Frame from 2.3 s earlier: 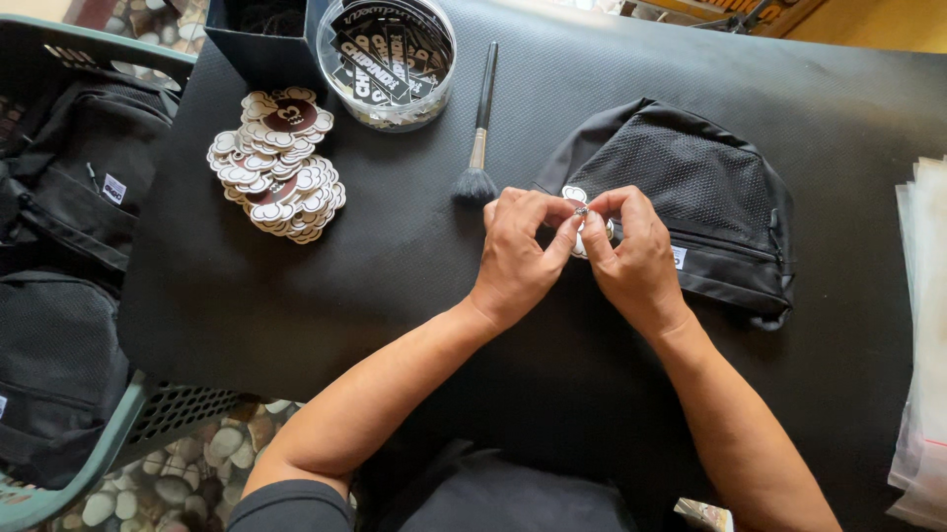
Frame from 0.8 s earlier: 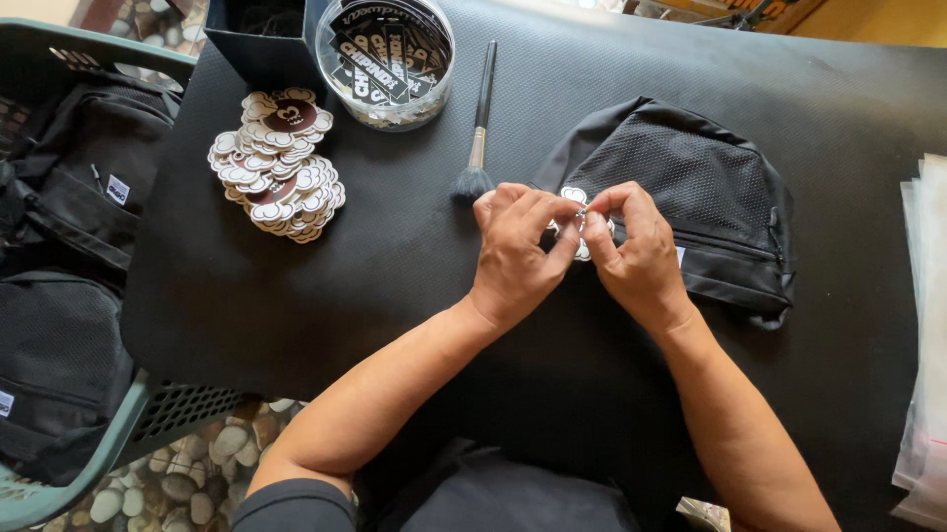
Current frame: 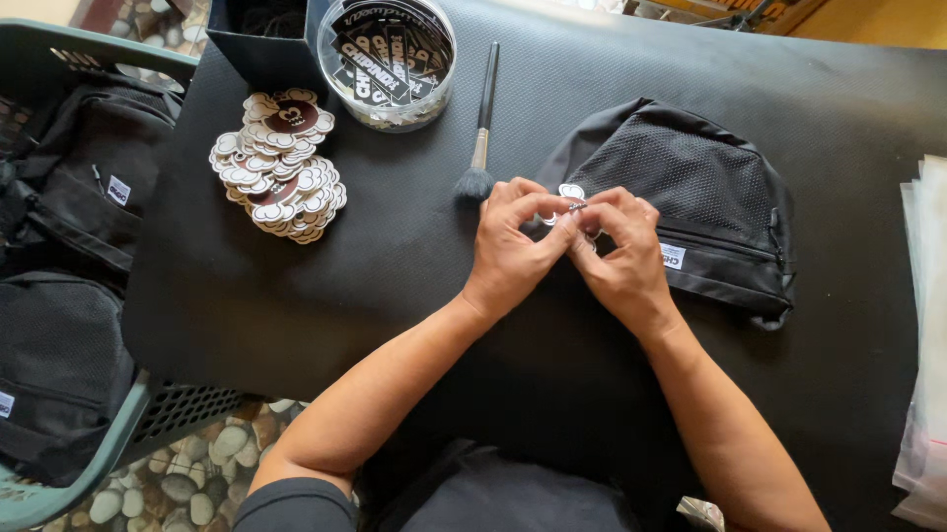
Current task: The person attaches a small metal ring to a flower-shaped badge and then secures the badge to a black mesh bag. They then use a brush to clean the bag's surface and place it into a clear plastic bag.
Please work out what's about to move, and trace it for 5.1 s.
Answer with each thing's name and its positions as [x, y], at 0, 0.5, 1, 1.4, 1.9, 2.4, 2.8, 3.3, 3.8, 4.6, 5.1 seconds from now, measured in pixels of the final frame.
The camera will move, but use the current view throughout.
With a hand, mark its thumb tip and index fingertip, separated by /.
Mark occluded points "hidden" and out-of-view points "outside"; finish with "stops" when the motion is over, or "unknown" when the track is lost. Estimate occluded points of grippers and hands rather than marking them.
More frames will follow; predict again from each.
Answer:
brown and white flower-shaped badge: [571, 219] [569, 217] [572, 219] [587, 233] [629, 211] [617, 232] stops
black-handled makeup brush: [484, 124] [484, 124] [484, 124] [484, 124] [484, 124] [484, 124] [504, 115] [842, 143] [765, 137] [798, 122] [669, 168]
left hand: [576, 216]/[575, 211] [575, 215]/[574, 207] [574, 212]/[573, 202] [558, 199]/[559, 193] [550, 222]/[550, 211] [485, 210]/[468, 189] [498, 148]/[478, 147] [641, 122]/[610, 126] [595, 151]/[579, 133] [584, 218]/[613, 182] [594, 208]/[596, 202]
right hand: [564, 224]/[574, 232] [556, 229]/[572, 241] [559, 232]/[575, 236] [583, 246]/[608, 211] [614, 194]/[619, 174] [655, 170]/[664, 149] [691, 156]/[702, 144] [877, 132]/[847, 137] [764, 135]/[769, 126] [802, 136]/[812, 113] [683, 168]/[676, 156]

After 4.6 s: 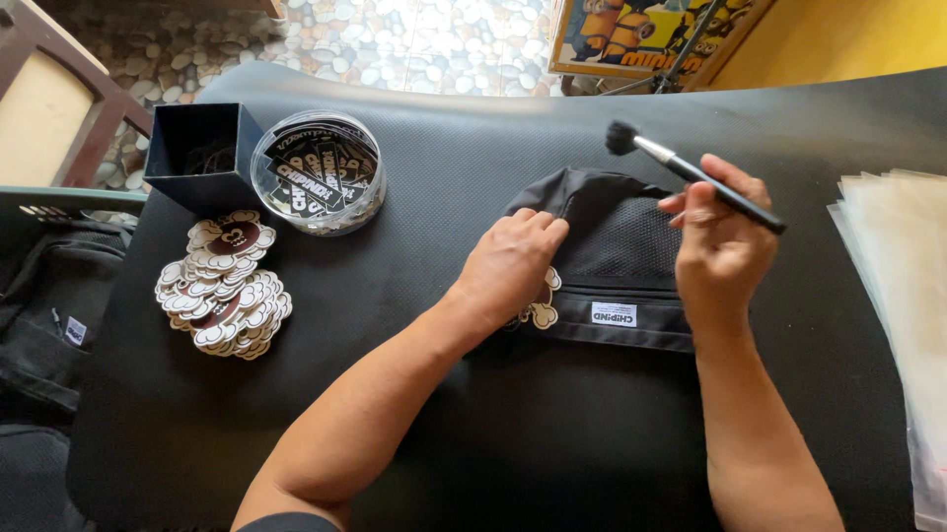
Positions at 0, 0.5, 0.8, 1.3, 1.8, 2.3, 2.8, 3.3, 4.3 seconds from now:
black-handled makeup brush: [692, 174] [586, 233] [583, 230] [659, 196] [687, 195] [801, 179] [918, 209] [934, 211] [812, 203]
left hand: [535, 285]/[552, 248] [540, 274]/[543, 267] [547, 283]/[548, 256] [553, 260]/[543, 255] [540, 226]/[529, 228] [534, 226]/[525, 222] [606, 248]/[626, 228] [660, 247]/[694, 244] [595, 204]/[589, 189]
right hand: [698, 187]/[704, 164] [597, 231]/[591, 221] [609, 214]/[608, 209] [677, 196]/[671, 205] [702, 200]/[687, 199] [809, 162]/[797, 171] outside outside [854, 173]/[806, 193]

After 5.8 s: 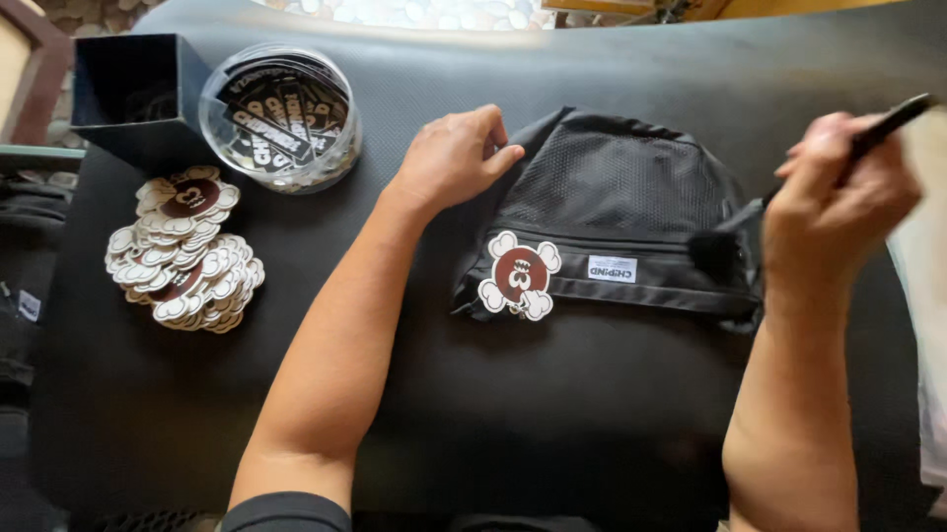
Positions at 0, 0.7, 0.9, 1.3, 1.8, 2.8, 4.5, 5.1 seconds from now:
black-handled makeup brush: [806, 180] [594, 194] [664, 130] [662, 163] [810, 236] [629, 284] [909, 345] [806, 318]
left hand: [518, 152]/[495, 148] [505, 124]/[494, 135] [510, 132]/[497, 135] [525, 154]/[502, 137] stops
right hand: [840, 123]/[813, 143] [619, 186]/[597, 179] [678, 143]/[667, 127] [684, 147]/[670, 153] [856, 220]/[825, 234] [636, 303]/[628, 293] outside/[941, 291] [756, 261]/[789, 273]

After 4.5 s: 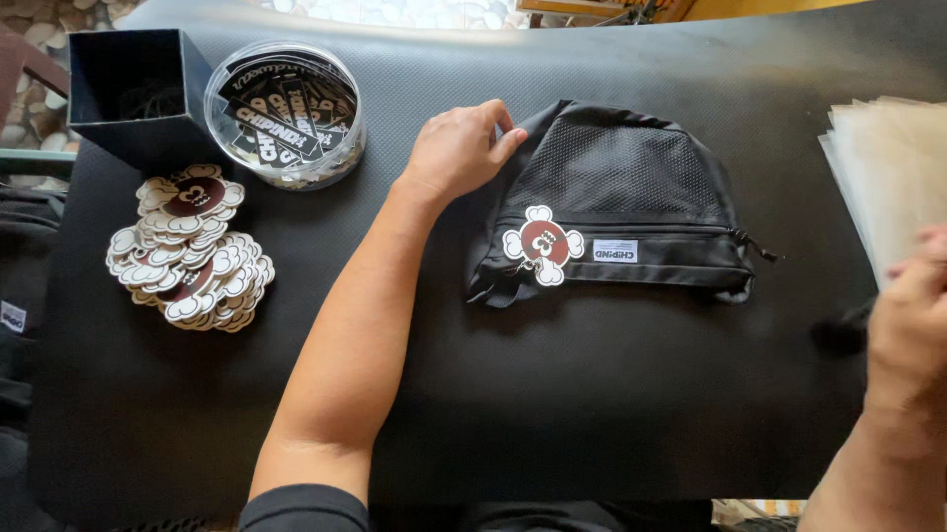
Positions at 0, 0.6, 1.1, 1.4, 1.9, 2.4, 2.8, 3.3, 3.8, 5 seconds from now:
black mesh-front pouch bag: [614, 204] [611, 206] [705, 192] [751, 169] [621, 256] [615, 247] stops
brown and white flower-shaped badge: [543, 244] [543, 244] [607, 237] [564, 246] [510, 259] stops
black-handled makeup brush: [880, 310] [790, 291] [828, 286] [857, 303] [780, 147] [735, 163] [775, 124] [730, 209] [751, 335] [639, 302]
left hand: [522, 133]/[503, 136] [522, 140]/[500, 133] [634, 295]/[591, 221] [620, 239]/[621, 208] [569, 253]/[533, 241] [549, 241]/[514, 227] [543, 229]/[512, 234] [538, 226]/[508, 227] [539, 227]/[507, 229] [536, 207]/[525, 218]
right hand: [938, 233]/[905, 261] [744, 241]/[773, 251] [873, 207]/[875, 208] outside/[932, 162] [872, 49]/[810, 108] [754, 182]/[739, 179] [766, 156]/[753, 167] [770, 209]/[751, 208] [829, 295]/[788, 307] [688, 279]/[655, 284]

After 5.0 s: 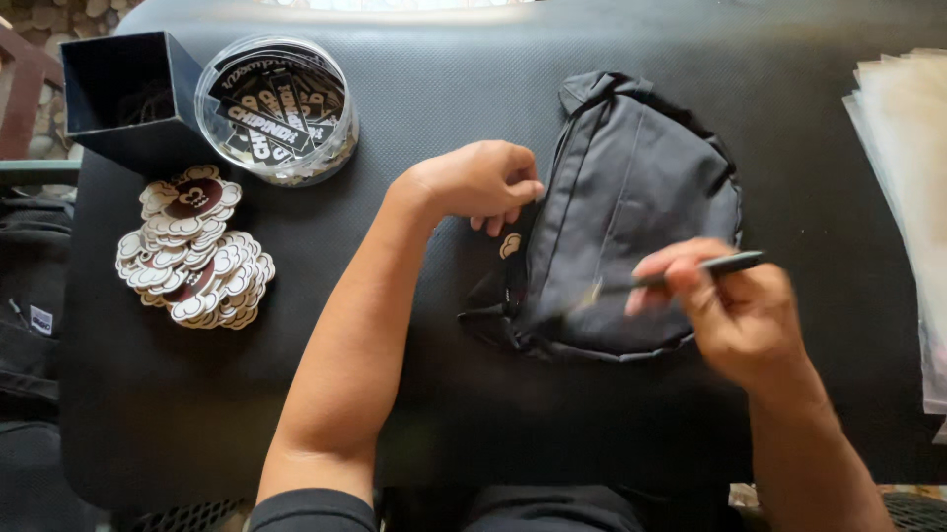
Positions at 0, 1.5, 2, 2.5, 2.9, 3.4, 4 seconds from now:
black-handled makeup brush: [639, 284] [728, 109] [670, 251] [689, 217] [712, 243] [660, 153] [462, 195]
left hand: [535, 190]/[524, 201] [548, 202]/[525, 200] [541, 195]/[528, 197] [545, 193]/[530, 197] [549, 194]/[530, 197] [556, 93]/[554, 151] [518, 138]/[491, 125]
right hand: [688, 258]/[657, 264] [764, 116]/[744, 110] [713, 188]/[679, 216] [737, 168]/[700, 195] [764, 157]/[725, 194] [668, 190]/[663, 160] [593, 290]/[593, 245]

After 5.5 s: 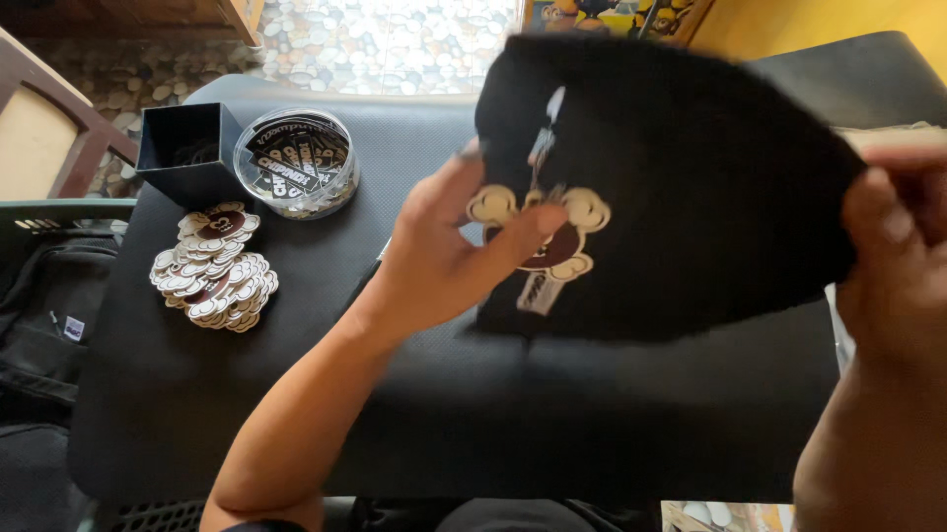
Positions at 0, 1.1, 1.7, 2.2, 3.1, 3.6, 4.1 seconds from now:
black mesh-front pouch bag: [651, 192] [570, 269] stops
brown and white flower-shaped badge: [542, 236] [528, 217] [528, 217] [520, 211] [536, 203] stops
black-handled makeup brush: hidden [392, 239] [620, 185] [653, 201] [590, 222] [436, 212] [349, 236]
left hand: [550, 213]/[533, 190] [413, 246]/[393, 230] [556, 159]/[537, 182] [519, 222]/[519, 218] [524, 197]/[523, 178] [443, 219]/[429, 219] [444, 228]/[421, 226]
right hand: [858, 180]/[850, 164] [647, 173]/[649, 166] [624, 216]/[622, 186] [674, 193]/[653, 206] [626, 217]/[604, 207] [637, 191]/[637, 171] [624, 214]/[642, 200]

